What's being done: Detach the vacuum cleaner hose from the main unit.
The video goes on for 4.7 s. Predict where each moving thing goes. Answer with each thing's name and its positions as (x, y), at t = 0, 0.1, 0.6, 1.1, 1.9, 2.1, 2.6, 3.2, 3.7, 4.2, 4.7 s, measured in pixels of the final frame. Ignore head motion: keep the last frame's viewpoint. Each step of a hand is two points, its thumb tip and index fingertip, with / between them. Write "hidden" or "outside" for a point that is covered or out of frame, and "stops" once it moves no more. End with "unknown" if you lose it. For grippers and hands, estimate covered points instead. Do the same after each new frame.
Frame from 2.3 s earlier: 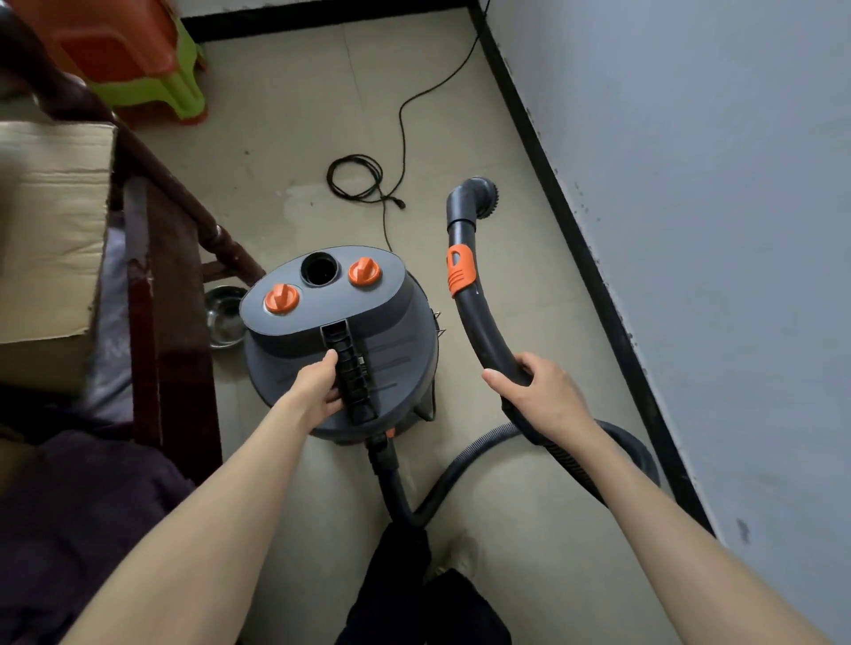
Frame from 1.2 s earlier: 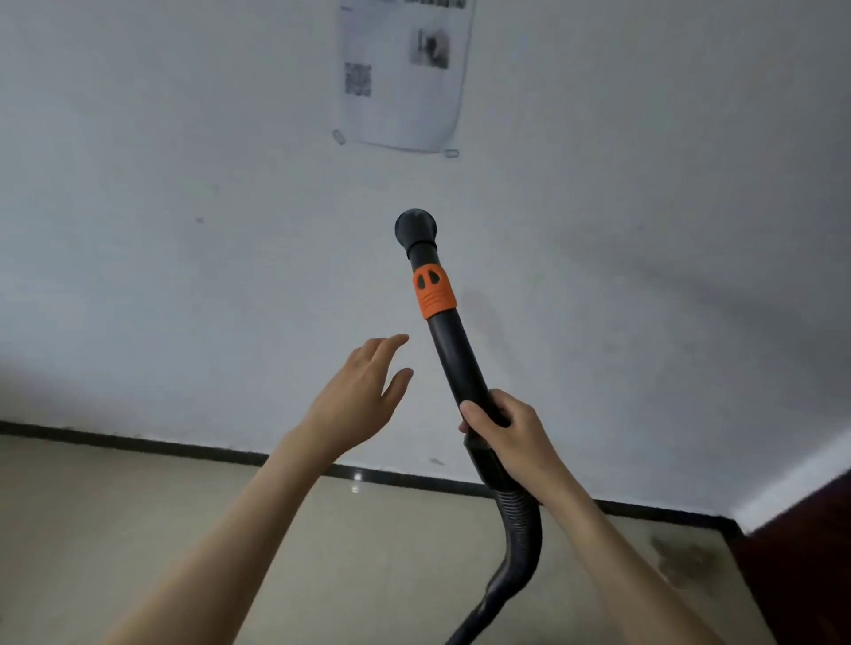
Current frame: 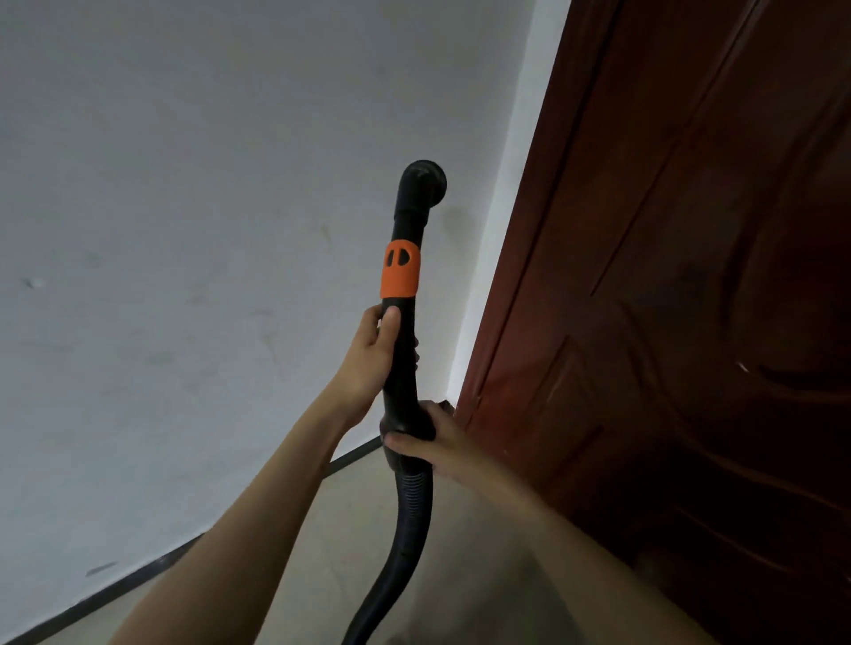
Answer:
black vacuum hose with orange-collared brush wand: (402, 386) (399, 371) (416, 417) (423, 501) (425, 508) (428, 497) (436, 496) (461, 482) (472, 475) (472, 471) (446, 488)
left hand: (396, 309)/(403, 313) (388, 295)/(399, 304) (401, 362)/(399, 365) (392, 475)/(394, 479) (405, 498)/(408, 506) (409, 485)/(411, 491) (413, 480)/(414, 487) (439, 464)/(437, 472) (454, 453)/(453, 459) (456, 448)/(457, 454) (425, 469)/(423, 474)
right hand: (384, 444)/(395, 421) (390, 439)/(398, 411) (422, 461)/(418, 447) (441, 522)/(437, 510) (434, 517)/(438, 509) (435, 507)/(440, 499) (442, 506)/(448, 498) (464, 493)/(470, 486) (473, 488)/(481, 483) (472, 483)/(480, 480) (450, 500)/(457, 494)

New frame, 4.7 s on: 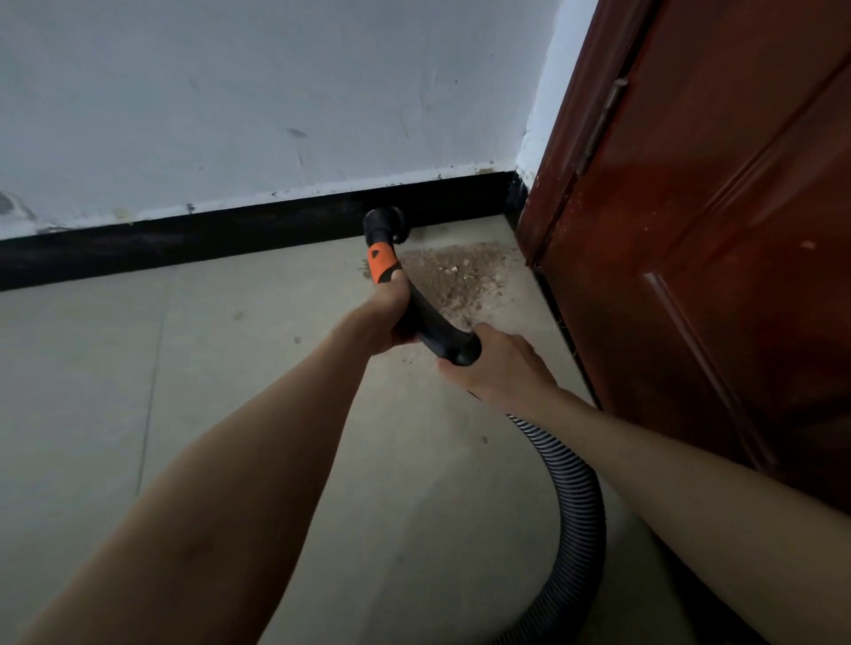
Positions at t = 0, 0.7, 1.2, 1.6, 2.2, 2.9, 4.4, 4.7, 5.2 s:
black vacuum hose with orange-collared brush wand: (441, 334) (388, 368) (422, 356) (445, 349) (481, 343) (515, 337) (389, 391) (402, 393) (430, 389)
left hand: (403, 274)/(404, 294) (347, 310)/(354, 327) (379, 292)/(387, 317) (404, 282)/(412, 307) (449, 271)/(448, 296) (495, 262)/(496, 289) (340, 315)/(341, 341) (357, 316)/(360, 344) (388, 311)/(391, 338)
right hand: (436, 358)/(462, 352) (383, 395)/(420, 387) (412, 382)/(449, 384) (435, 371)/(470, 381) (471, 363)/(501, 377) (503, 352)/(529, 364) (380, 422)/(417, 412) (393, 427)/(433, 418) (421, 418)/(459, 416)

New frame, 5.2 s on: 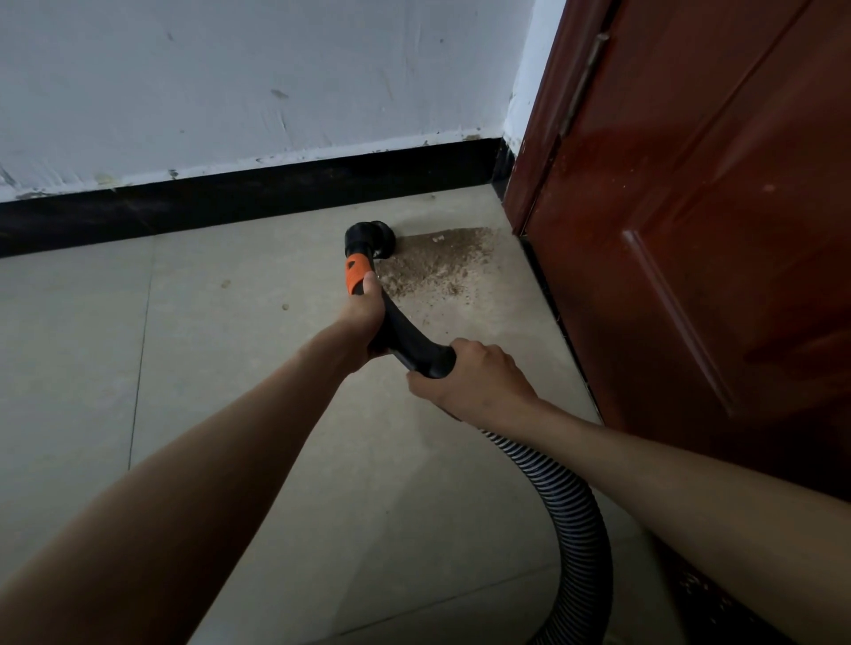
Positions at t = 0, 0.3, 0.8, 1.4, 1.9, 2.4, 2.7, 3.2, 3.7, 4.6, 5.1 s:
black vacuum hose with orange-collared brush wand: (415, 348) (430, 345) (464, 338) (512, 325) (493, 276) (385, 322) (369, 373) (387, 389) (433, 383) (498, 371) (511, 325)
left hand: (374, 273)/(377, 302) (391, 271)/(393, 299) (428, 261)/(425, 289) (489, 243)/(486, 273) (479, 212)/(477, 242) (356, 255)/(352, 279) (328, 295)/(324, 314) (345, 311)/(348, 334) (391, 301)/(394, 327) (473, 283)/(469, 313) (495, 247)/(488, 276)
right hand: (404, 373)/(442, 370) (419, 367)/(453, 365) (451, 358)/(481, 363) (499, 342)/(522, 356) (480, 293)/(498, 312) (376, 345)/(409, 346) (359, 402)/(400, 392) (377, 425)/(420, 420) (422, 412)/(459, 414) (488, 395)/(521, 412) (498, 344)/(522, 361)

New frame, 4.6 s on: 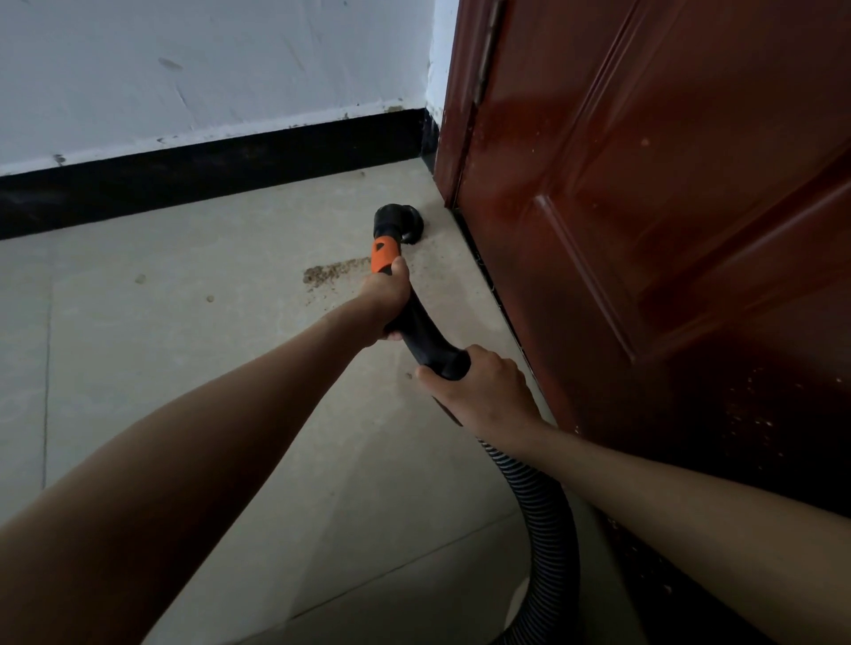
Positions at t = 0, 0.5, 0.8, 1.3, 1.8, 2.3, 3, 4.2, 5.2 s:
black vacuum hose with orange-collared brush wand: (428, 343) (440, 297) (431, 262) (377, 270) (292, 367) (318, 406) (344, 391) (437, 348) (447, 395)
left hand: (398, 258)/(399, 289) (419, 220)/(418, 250) (412, 205)/(417, 239) (353, 208)/(352, 238) (231, 283)/(254, 315) (276, 334)/(290, 359) (304, 313)/(320, 344) (419, 272)/(423, 302) (444, 308)/(438, 341)
right hand: (416, 367)/(449, 380) (426, 316)/(452, 332) (416, 278)/(436, 296) (375, 298)/(402, 314) (296, 381)/(340, 397) (312, 420)/(359, 448) (340, 403)/(394, 440) (435, 357)/(471, 404) (442, 408)/(463, 468)

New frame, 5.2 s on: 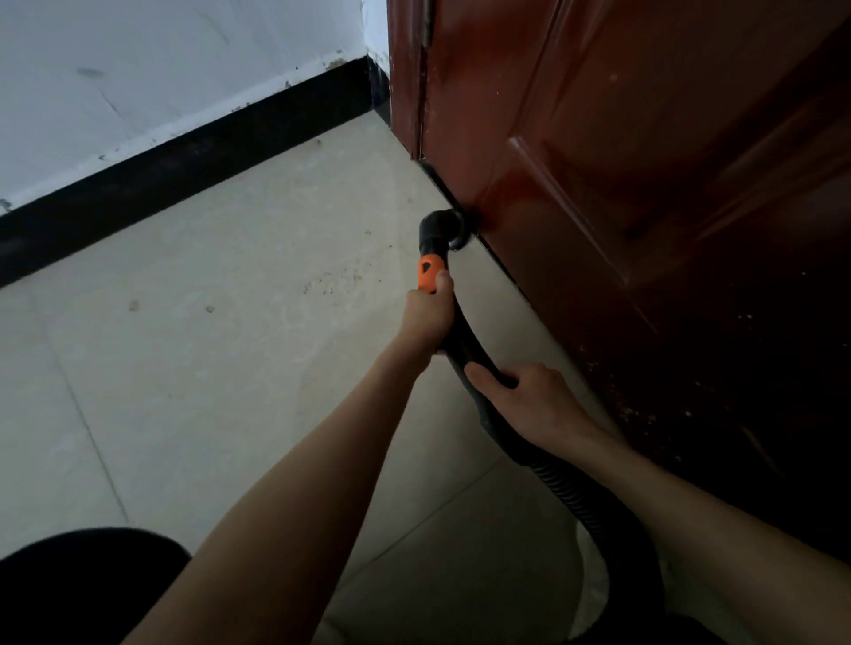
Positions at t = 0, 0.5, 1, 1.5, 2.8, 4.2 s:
black vacuum hose with orange-collared brush wand: (465, 350) (444, 314) (346, 379) (352, 416) (438, 349) (499, 371)
left hand: (443, 270)/(443, 301) (420, 237)/(403, 260) (286, 318)/(299, 337) (290, 352)/(308, 373) (402, 267)/(414, 305) (477, 325)/(482, 345)
right hand: (465, 363)/(494, 408) (446, 326)/(476, 369) (353, 392)/(391, 416) (360, 436)/(404, 455) (441, 361)/(471, 393) (491, 386)/(509, 403)

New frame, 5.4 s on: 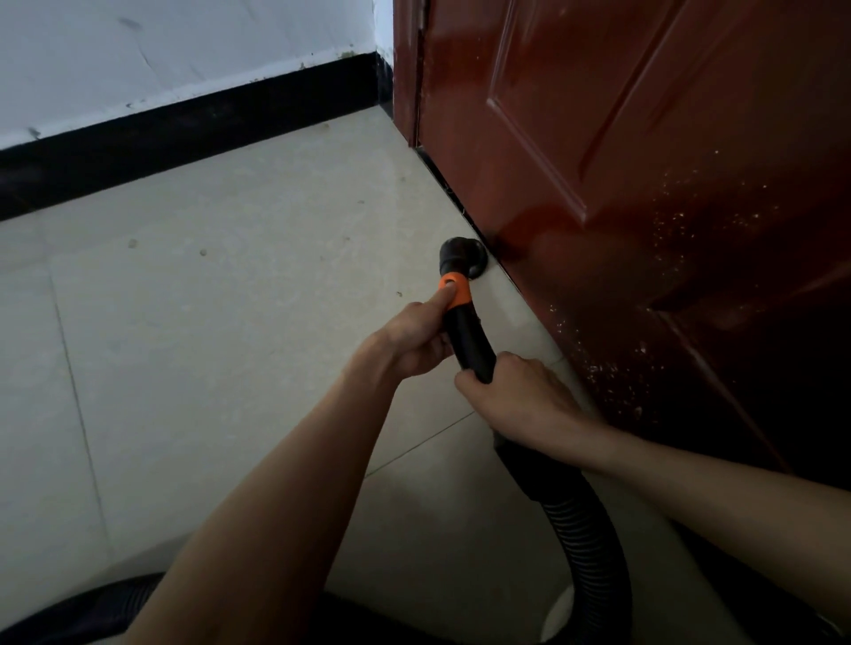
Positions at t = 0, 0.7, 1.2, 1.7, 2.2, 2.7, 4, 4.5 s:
black vacuum hose with orange-collared brush wand: (475, 352) (390, 283) (342, 263) (254, 169) hidden hidden hidden hidden
left hand: (455, 285)/(467, 314) (351, 224)/(353, 250) (286, 221)/(290, 247) (176, 110)/(201, 160) unknown
right hand: (458, 366)/(483, 383) (385, 315)/(418, 298) (376, 311)/(398, 281) (292, 201)/(321, 198) unknown

